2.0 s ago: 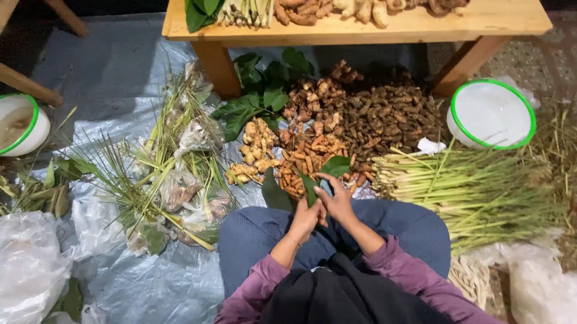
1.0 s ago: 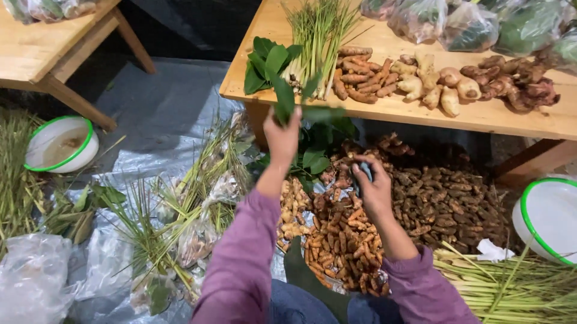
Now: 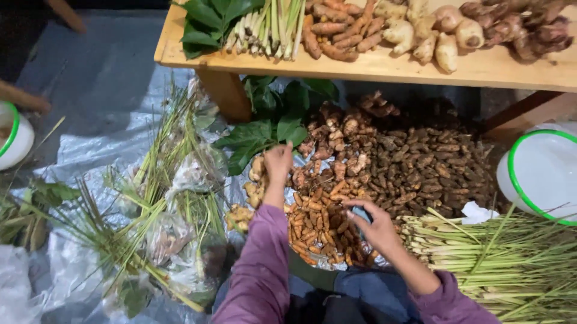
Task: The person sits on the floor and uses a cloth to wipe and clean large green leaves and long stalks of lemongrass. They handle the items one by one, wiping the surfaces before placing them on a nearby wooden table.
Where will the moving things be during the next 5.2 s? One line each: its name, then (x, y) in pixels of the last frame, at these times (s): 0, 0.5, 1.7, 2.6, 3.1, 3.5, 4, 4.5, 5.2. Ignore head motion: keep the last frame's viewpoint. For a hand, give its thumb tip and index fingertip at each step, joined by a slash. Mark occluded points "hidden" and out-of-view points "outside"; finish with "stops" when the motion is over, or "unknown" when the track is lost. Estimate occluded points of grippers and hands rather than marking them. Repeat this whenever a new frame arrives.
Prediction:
small blue-grey cloth: (362, 216) (370, 219) (361, 273) (445, 289) (361, 303) (402, 283) outside (407, 289) (376, 318)
large fan-shaped green leaf sprig: (261, 138) (272, 138) (327, 221) (311, 258) (319, 269) (318, 278) (342, 292) (333, 291) (364, 292)
left hand: (292, 144)/(291, 152) (287, 150)/(283, 147) (343, 253)/(335, 240) (330, 292)/(322, 268) (343, 299)/(332, 278) (346, 307)/(334, 281) (349, 305)/(343, 282) (353, 318)/(347, 286) (357, 316)/(365, 298)
right hand: (348, 217)/(345, 205) (357, 217)/(361, 200) (357, 264)/(360, 256) (430, 272)/(440, 272) (351, 294)/(360, 286) (394, 273)/(401, 268) outside (397, 288)/(404, 276) (362, 313)/(371, 300)

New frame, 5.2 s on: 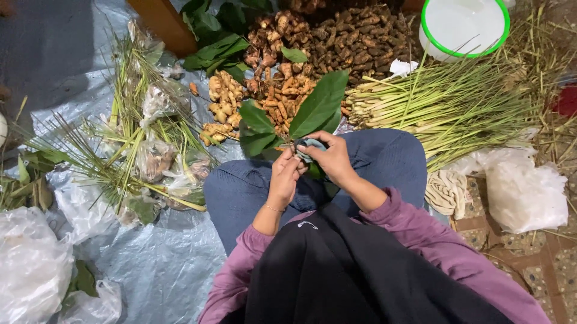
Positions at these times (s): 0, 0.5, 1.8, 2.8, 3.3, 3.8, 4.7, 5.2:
small blue-grey cloth: (309, 148) (344, 112) (328, 133) (317, 145) (309, 144) (309, 147) (324, 129) (360, 108)
large fan-shaped green leaf sprig: (290, 124) (288, 129) (279, 130) (291, 135) (284, 133) (285, 133) (283, 146) (285, 140)
left hand: (300, 157)/(302, 142) (298, 157)/(307, 146) (280, 145)/(287, 138) (307, 157)/(307, 156) (295, 153)/(301, 155) (294, 154)/(300, 156) (301, 145)/(304, 151) (296, 151)/(304, 159)
right hand: (298, 148)/(304, 138) (333, 106)/(342, 101) (323, 127)/(326, 119) (317, 124)/(321, 120) (297, 153)/(303, 128) (302, 148)/(304, 138) (319, 126)/(323, 118) (353, 99)/(362, 91)

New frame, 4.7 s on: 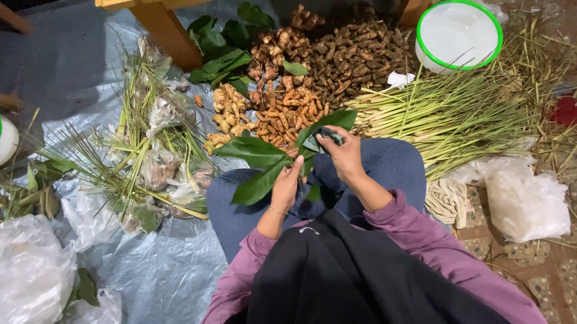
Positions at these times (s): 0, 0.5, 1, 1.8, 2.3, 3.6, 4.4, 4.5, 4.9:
small blue-grey cloth: (323, 139) (357, 118) (311, 161) (331, 146) (306, 152) (320, 153) (307, 155) (309, 152) (328, 131)
large fan-shaped green leaf sprig: (284, 155) (286, 150) (279, 142) (296, 159) (295, 160) (295, 160) (302, 161) (303, 161) (311, 170)
left hand: (301, 154)/(304, 160) (296, 161)/(304, 168) (294, 157)/(297, 172) (283, 161)/(289, 160) (293, 167)/(296, 172) (283, 165)/(286, 163) (297, 167)/(296, 177) (300, 165)/(298, 181) (304, 171)/(305, 177)
right hand: (318, 136)/(322, 128) (351, 110)/(359, 103) (311, 160)/(307, 156) (321, 149)/(325, 139) (299, 151)/(304, 143) (318, 153)/(315, 147) (298, 156)/(301, 147) (300, 148)/(305, 142) (320, 125)/(326, 124)

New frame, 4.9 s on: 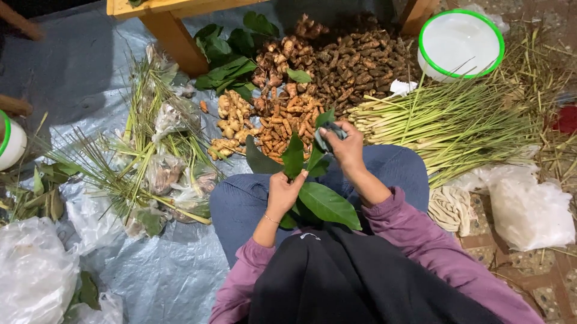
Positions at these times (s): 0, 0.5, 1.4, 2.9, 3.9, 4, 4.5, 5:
small blue-grey cloth: (328, 135) (346, 137) (352, 130) (308, 159) (314, 151) (316, 146) (333, 127) (313, 171)
large fan-shaped green leaf sprig: (311, 173) (306, 173) (304, 170) (316, 172) (329, 178) (330, 179) (326, 176) (321, 173)
left hand: (304, 174)/(305, 180) (295, 173)/(295, 175) (290, 170)/(291, 172) (308, 174)/(302, 185) (315, 182)/(318, 192) (316, 182)/(320, 192) (308, 180)/(317, 182) (306, 182)/(313, 186)
right hand: (320, 129)/(326, 127) (330, 141)/(333, 134) (342, 137)/(344, 130) (303, 159)/(304, 156) (303, 151)/(310, 146) (304, 144)/(311, 140) (320, 118)/(331, 118) (305, 176)/(309, 167)

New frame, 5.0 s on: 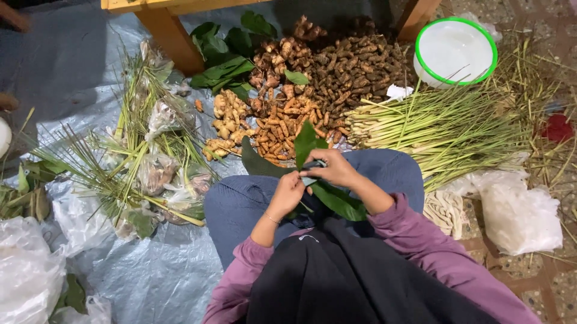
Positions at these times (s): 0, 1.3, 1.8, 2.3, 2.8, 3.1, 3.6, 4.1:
small blue-grey cloth: (312, 171) (306, 160) (329, 137) (361, 129) (309, 169) (317, 156) (356, 130) (317, 159)
large fan-shaped green leaf sprig: (320, 173) (288, 144) (291, 146) (287, 149) (288, 141) (294, 145) (309, 152) (308, 146)
left hand: (305, 182)/(312, 186) (294, 172)/(294, 159) (299, 171)/(308, 178) (288, 165)/(293, 163) (290, 163)/(294, 163) (301, 169)/(308, 170) (304, 172)/(306, 169) (307, 175)/(310, 178)
right hand: (304, 176)/(308, 167) (298, 147)/(303, 148) (322, 125)/(328, 131) (355, 111)/(360, 115) (300, 158)/(306, 154) (311, 143)/(319, 145) (348, 111)/(357, 117) (303, 154)/(313, 150)

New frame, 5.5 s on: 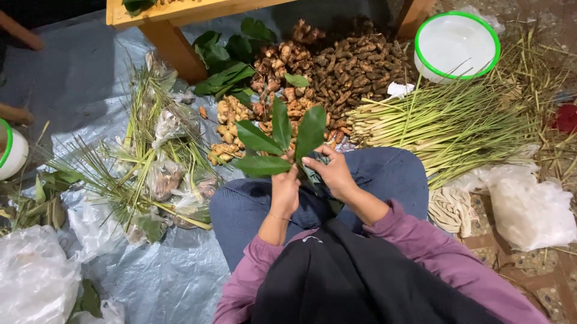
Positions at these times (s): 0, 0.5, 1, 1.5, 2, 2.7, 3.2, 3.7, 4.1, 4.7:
small blue-grey cloth: (313, 171) (312, 168) (330, 145) (341, 139) (314, 144) outside (268, 71) (257, 91) (263, 106) (303, 154)
large fan-shaped green leaf sprig: (282, 144) (285, 144) (301, 147) (305, 146) (264, 115) outside outside stops
broad-leaved green sprig: (226, 79) (226, 79) (226, 79) (226, 79) (226, 79) (226, 79) (226, 79) (223, 77) (225, 80) (257, 118)
left hand: (295, 164)/(291, 157) (304, 180)/(303, 188) (311, 183)/(320, 182) (316, 177)/(310, 178) (275, 149)/(279, 150) outside (174, 10)/outside (269, 121)/(272, 115) (250, 114)/(251, 111) (275, 142)/(272, 137)
right hand: (300, 159)/(309, 158) (301, 161)/(307, 158) (323, 134)/(330, 137) (334, 129)/(343, 130) (301, 138)/(307, 132) (187, 4)/outside (261, 70)/(259, 62) (258, 86)/(257, 80) (260, 98)/(259, 95) (299, 140)/(301, 135)

